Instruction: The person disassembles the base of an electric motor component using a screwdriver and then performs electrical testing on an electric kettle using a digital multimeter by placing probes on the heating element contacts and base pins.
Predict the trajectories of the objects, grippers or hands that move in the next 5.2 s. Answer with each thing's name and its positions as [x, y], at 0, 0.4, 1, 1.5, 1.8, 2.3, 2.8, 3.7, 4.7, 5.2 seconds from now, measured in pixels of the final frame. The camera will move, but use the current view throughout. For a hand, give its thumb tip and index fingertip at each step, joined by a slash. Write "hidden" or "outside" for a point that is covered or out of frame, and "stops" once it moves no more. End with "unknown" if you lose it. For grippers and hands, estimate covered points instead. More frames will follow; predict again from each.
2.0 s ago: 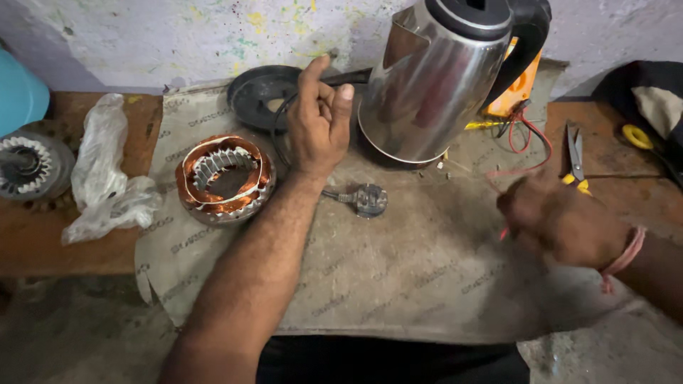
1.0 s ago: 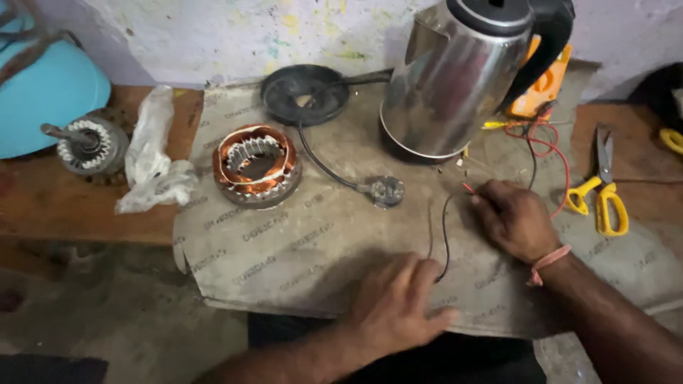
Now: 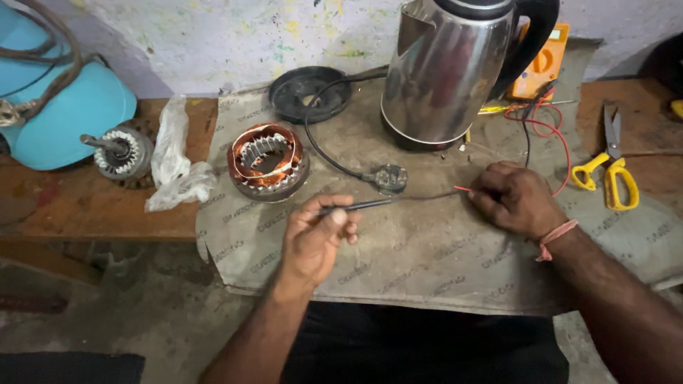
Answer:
black multimeter probe: [357, 206] [351, 178] [352, 188] [340, 197] [339, 194] [346, 194] [364, 188] [353, 194] [357, 194] [365, 191]
red multimeter lead: [463, 189] [468, 164] [377, 171] [381, 178] [380, 179] [395, 168] [387, 171] [373, 174] [373, 171] [403, 146]
left hand: [343, 216]/[348, 203] [358, 164]/[367, 157] [378, 174]/[377, 167] [374, 177]/[371, 174] [368, 181]/[367, 180] [373, 174]/[368, 168] [389, 178]/[374, 173] [377, 178]/[372, 174] [382, 179]/[372, 180] [385, 177]/[377, 174]
right hand: [473, 195]/[481, 191] [474, 175]/[471, 168] [396, 178]/[386, 158] [393, 185]/[394, 173] [393, 188]/[389, 175] [409, 166]/[396, 154] [399, 169]/[393, 159] [386, 178]/[387, 167] [392, 186]/[393, 175] [494, 80]/[550, 5]

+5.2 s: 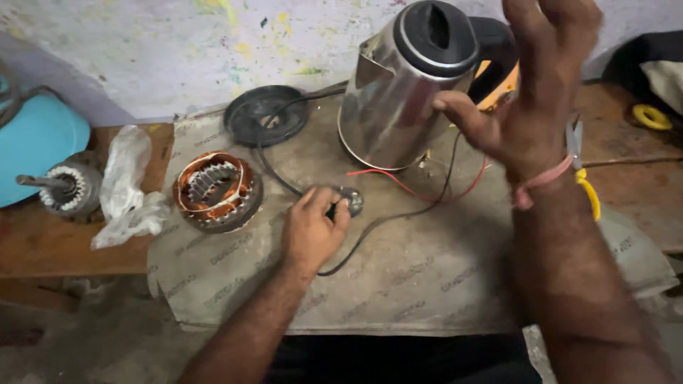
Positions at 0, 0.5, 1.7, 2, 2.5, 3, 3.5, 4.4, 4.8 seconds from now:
steel electric kettle: [406, 87] [381, 81] [383, 79] [381, 78] [382, 81] [380, 76] [380, 80] [403, 79] [422, 53]
black multimeter probe: [332, 211] [333, 211] [330, 210] [330, 211] [330, 209] [321, 230] stops
left hand: [343, 202]/[334, 198] [344, 202]/[335, 200] [343, 201]/[331, 198] [342, 202]/[330, 202] [341, 202]/[330, 201] [325, 137]/[284, 105] [321, 30]/[331, 21] [356, 58]/[359, 39] [391, 93]/[354, 23]
right hand: [427, 108]/[473, 30] [360, 74]/[376, 7] [365, 88]/[410, 1] [347, 72]/outside [359, 87]/[407, 4] [380, 82]/[385, 20] outside outside/[494, 19] outside/[526, 13]

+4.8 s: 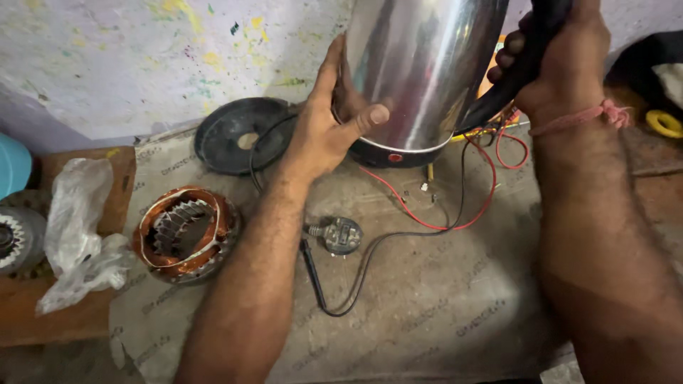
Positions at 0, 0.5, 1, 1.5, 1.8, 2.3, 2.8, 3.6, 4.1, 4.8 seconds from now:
steel electric kettle: [418, 64] [426, 24] [429, 22] outside outside [335, 74] [375, 86] [378, 92] stops
black kettle power base: hidden [382, 142] [382, 137] [381, 118] [373, 138] [333, 179] [368, 186] hidden hidden hidden
left hand: [389, 121]/[340, 33] [338, 98]/[333, 59] [379, 150]/[373, 141] [376, 126]/[382, 113] [348, 135]/[366, 105] [262, 115]/[298, 110] [310, 124]/[338, 126] [363, 168]/[296, 98] [363, 167]/[298, 101] [338, 155]/[287, 108]
right hand: outside/[539, 17] outside/[535, 4] outside/[535, 0] outside [550, 5]/outside [434, 89]/[446, 29] [474, 101]/[475, 60] [463, 90]/[487, 28] [461, 99]/outside [473, 94]/outside

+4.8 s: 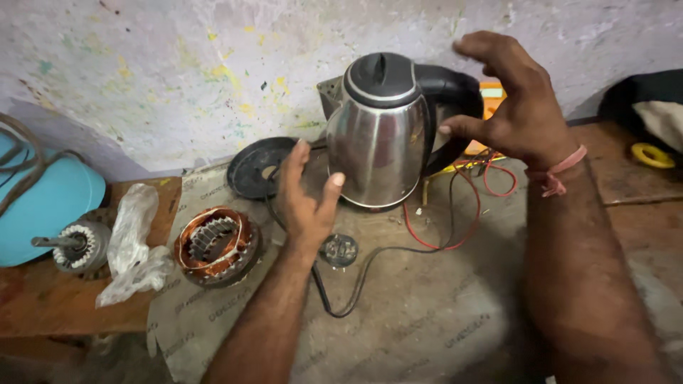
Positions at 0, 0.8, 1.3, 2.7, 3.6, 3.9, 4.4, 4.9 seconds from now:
black multimeter probe: [321, 288] [321, 288] [313, 284] [338, 303] stops
red multimeter lead: [406, 217] [406, 217] [406, 217] [406, 217] [458, 218] [450, 234] stops
yellow tester screwdriver: [465, 164] [465, 164] [465, 164] [465, 164] [465, 164] [465, 164] [484, 175] [493, 193]
left hand: [342, 179]/[304, 143] [317, 269]/[291, 256] [324, 274]/[297, 271] [407, 107]/[379, 47] [406, 109]/[376, 50] [409, 108]/[377, 51] [408, 104]/[376, 53] [415, 101]/[383, 47]
right hand: [444, 130]/[463, 49] [446, 120]/[458, 66] [441, 112]/[467, 53] [495, 94]/[499, 80] [483, 232]/[486, 228] [508, 169]/[505, 161] [443, 189]/[451, 176] [556, 223]/[594, 207]

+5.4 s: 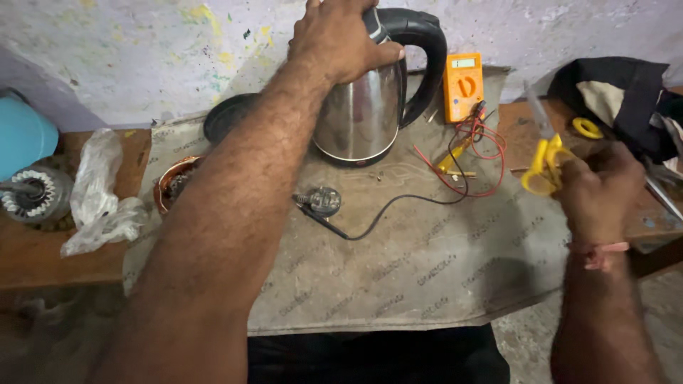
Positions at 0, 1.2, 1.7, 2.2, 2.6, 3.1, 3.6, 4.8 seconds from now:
small yellow-handled scissors: [546, 149] [387, 172] stops
yellow tester screwdriver: [456, 153] [463, 157] [592, 62] [407, 138] [397, 173] [403, 174] [401, 159] [403, 150]
left hand: [398, 56]/[369, 1] [389, 58]/outside [392, 56]/outside [392, 57]/outside [391, 51]/outside [396, 54]/outside [392, 57]/[359, 1] [386, 37]/outside
right hand: [567, 164]/[573, 160] [448, 169]/[449, 154] [541, 89]/[556, 68] [401, 147]/[414, 141] [394, 161]/[405, 134] [413, 137]/[419, 131] [401, 163]/[408, 151] [406, 137]/[421, 138]

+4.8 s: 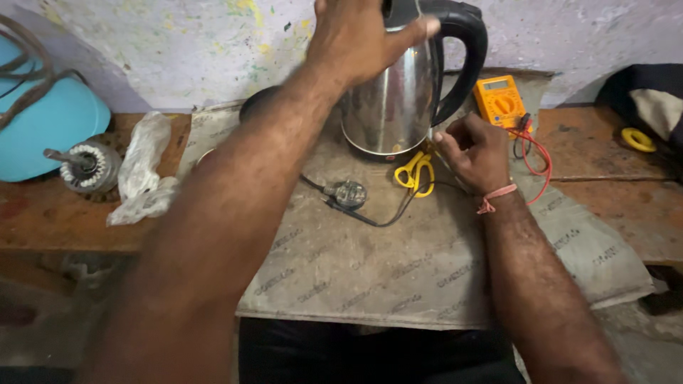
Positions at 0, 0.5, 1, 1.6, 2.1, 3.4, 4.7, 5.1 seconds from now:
black multimeter probe: [354, 215] [337, 210] [348, 202] [317, 202] [325, 206] stops
red multimeter lead: [472, 156] [472, 156] [480, 169] [408, 145] [355, 175] [354, 172] [362, 161] [360, 162]
left hand: [428, 32]/outside [361, 251]/[374, 231] [357, 258]/[369, 240] [321, 220]/[310, 180] [335, 208]/[334, 181] [341, 206]/[338, 187] stops
right hand: [438, 136]/[452, 138] [566, 117]/[553, 125] [476, 138]/[473, 131] [422, 160]/[414, 150] [355, 180]/[354, 175] [357, 193]/[350, 183] [360, 176]/[350, 161] [356, 175]/[347, 162]

